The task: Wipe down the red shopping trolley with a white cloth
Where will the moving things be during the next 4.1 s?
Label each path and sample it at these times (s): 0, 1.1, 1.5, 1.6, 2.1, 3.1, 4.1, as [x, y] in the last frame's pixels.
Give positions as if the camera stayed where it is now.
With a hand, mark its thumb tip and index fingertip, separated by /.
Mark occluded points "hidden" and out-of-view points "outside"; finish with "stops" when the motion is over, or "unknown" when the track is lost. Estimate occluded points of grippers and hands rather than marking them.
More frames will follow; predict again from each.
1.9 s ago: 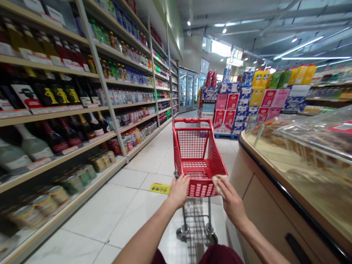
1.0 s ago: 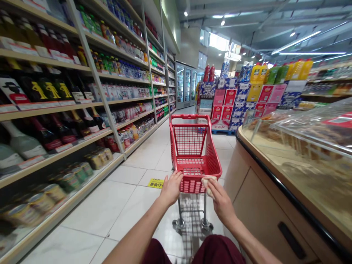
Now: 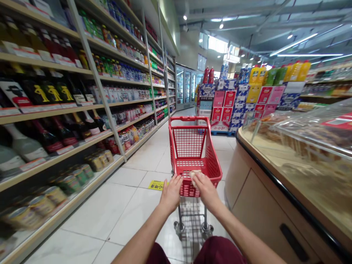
white cloth: [195, 175] [213, 175] [216, 175] [211, 175] [197, 177] [193, 177] [209, 175]
left hand: [175, 192]/[183, 180] [174, 192]/[180, 181] [177, 194]/[184, 182] [180, 193]/[186, 181] [178, 196]/[185, 182] [176, 198]/[185, 182] [176, 201]/[185, 183]
right hand: [201, 184]/[196, 177] [210, 185]/[206, 177] [215, 186]/[209, 178] [211, 186]/[206, 178] [203, 189]/[197, 180] [203, 192]/[194, 182] [212, 190]/[205, 179]

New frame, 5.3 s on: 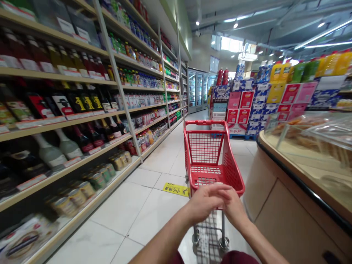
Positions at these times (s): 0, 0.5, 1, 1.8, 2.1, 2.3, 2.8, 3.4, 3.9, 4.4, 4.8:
red shopping trolley: [210, 163] [215, 169] [218, 160] [208, 167] [202, 175] [201, 174] [199, 175] [199, 179] [201, 178] [202, 177] [199, 177]
white cloth: hidden [225, 192] [235, 189] [250, 184] [253, 184] [253, 191] [250, 189] [259, 191] [255, 183] [236, 187] [249, 180]
right hand: [220, 193]/[214, 188] [227, 205]/[220, 195] [243, 206]/[234, 197] [257, 189]/[249, 186] [263, 189]/[253, 184] [270, 197]/[258, 189] [262, 185]/[255, 177] [266, 196]/[259, 186] [265, 185]/[261, 177] [230, 192]/[238, 177] [252, 185]/[249, 176]

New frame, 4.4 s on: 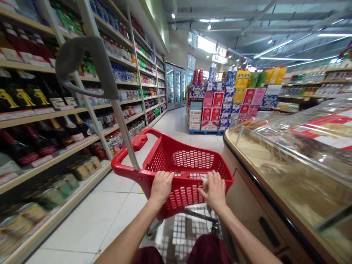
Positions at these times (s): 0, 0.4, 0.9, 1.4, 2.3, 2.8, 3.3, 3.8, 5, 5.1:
white cloth: [205, 183] [216, 175] [215, 174] [214, 173] [164, 173] [113, 120] [141, 170] [162, 178] [199, 191] [203, 194]
left hand: [170, 178]/[173, 177] [171, 179]/[174, 177] [171, 177]/[173, 177] [172, 179]/[175, 177] [131, 183]/[136, 168] [132, 186]/[140, 168] [134, 185]/[142, 168] [144, 186]/[149, 169] [175, 188]/[178, 173] [176, 187]/[179, 173]
right hand: [201, 188]/[207, 174] [218, 179]/[216, 172] [225, 178]/[216, 170] [217, 179]/[208, 171] [169, 180]/[162, 171] [122, 141]/[104, 133] [144, 182]/[135, 176] [166, 194]/[158, 186] [207, 194]/[199, 185] [209, 195]/[202, 184]

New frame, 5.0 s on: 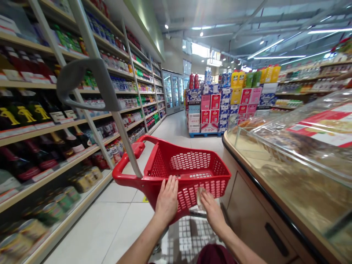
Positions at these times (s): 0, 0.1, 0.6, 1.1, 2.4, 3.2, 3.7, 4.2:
white cloth: [200, 197] [204, 200] [219, 179] [228, 191] [174, 185] [139, 200] [188, 178] [217, 177]
left hand: [175, 194]/[177, 179] [176, 194]/[178, 179] [181, 195]/[181, 179] [179, 195]/[181, 181] [157, 199]/[161, 182] [123, 196]/[127, 177] [131, 194]/[131, 176] [157, 195]/[158, 179]
right hand: [208, 199]/[200, 190] [211, 200]/[202, 189] [226, 193]/[221, 180] [235, 195]/[226, 183] [184, 198]/[175, 189] [143, 202]/[132, 196] [187, 179]/[182, 173] [219, 180]/[213, 171]

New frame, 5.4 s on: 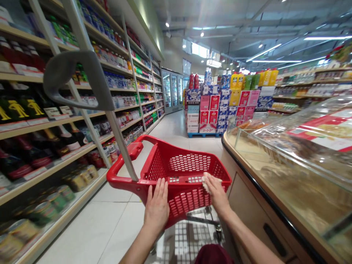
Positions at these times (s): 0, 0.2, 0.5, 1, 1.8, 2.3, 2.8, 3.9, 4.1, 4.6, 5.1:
red shopping trolley: [173, 182] [174, 184] [174, 184] [178, 184] [181, 183] [180, 178] [176, 170] [163, 174] [162, 171] [158, 174] [158, 174]
white cloth: [206, 182] [216, 182] [211, 183] [198, 184] [134, 125] [168, 143] [190, 166] [183, 162] [181, 163] [179, 166] [158, 161]
left hand: [167, 201]/[167, 183] [167, 202]/[167, 183] [167, 203]/[168, 184] [130, 194]/[127, 177] [144, 188]/[141, 179] [162, 186]/[163, 174] [186, 179]/[184, 172] [182, 170]/[183, 157] [176, 171]/[178, 162] [182, 168]/[184, 164] [165, 172]/[168, 159]
right hand: [214, 190]/[205, 179] [220, 190]/[212, 177] [214, 190]/[205, 177] [203, 193]/[193, 180] [144, 144]/[131, 127] [176, 156]/[165, 147] [202, 173]/[192, 167] [185, 164]/[183, 153] [188, 164]/[186, 155] [185, 168]/[183, 155] [185, 172]/[183, 159]

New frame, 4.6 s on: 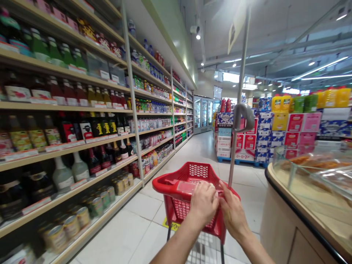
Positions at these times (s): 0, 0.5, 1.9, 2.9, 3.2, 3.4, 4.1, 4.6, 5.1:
red shopping trolley: [194, 197] [194, 197] [198, 197] [202, 199] [203, 200] [206, 196] [209, 200] [200, 206] [207, 219]
white cloth: [215, 194] [194, 183] [171, 181] [198, 188] [210, 192] [185, 183] [237, 200] [220, 205] [180, 198]
left hand: [218, 197]/[220, 193] [201, 196]/[204, 184] [172, 185]/[174, 181] [198, 199]/[205, 192] [210, 205]/[216, 196] [185, 193]/[189, 186] [244, 215]/[251, 206] [221, 218]/[228, 210] [180, 207]/[186, 199]
right hand: [222, 197]/[219, 182] [222, 202]/[219, 187] [223, 208]/[220, 195] [230, 209]/[229, 194] [234, 208]/[233, 191] [227, 211]/[228, 193] [258, 195]/[253, 182] [241, 205]/[238, 191] [259, 213]/[251, 206]

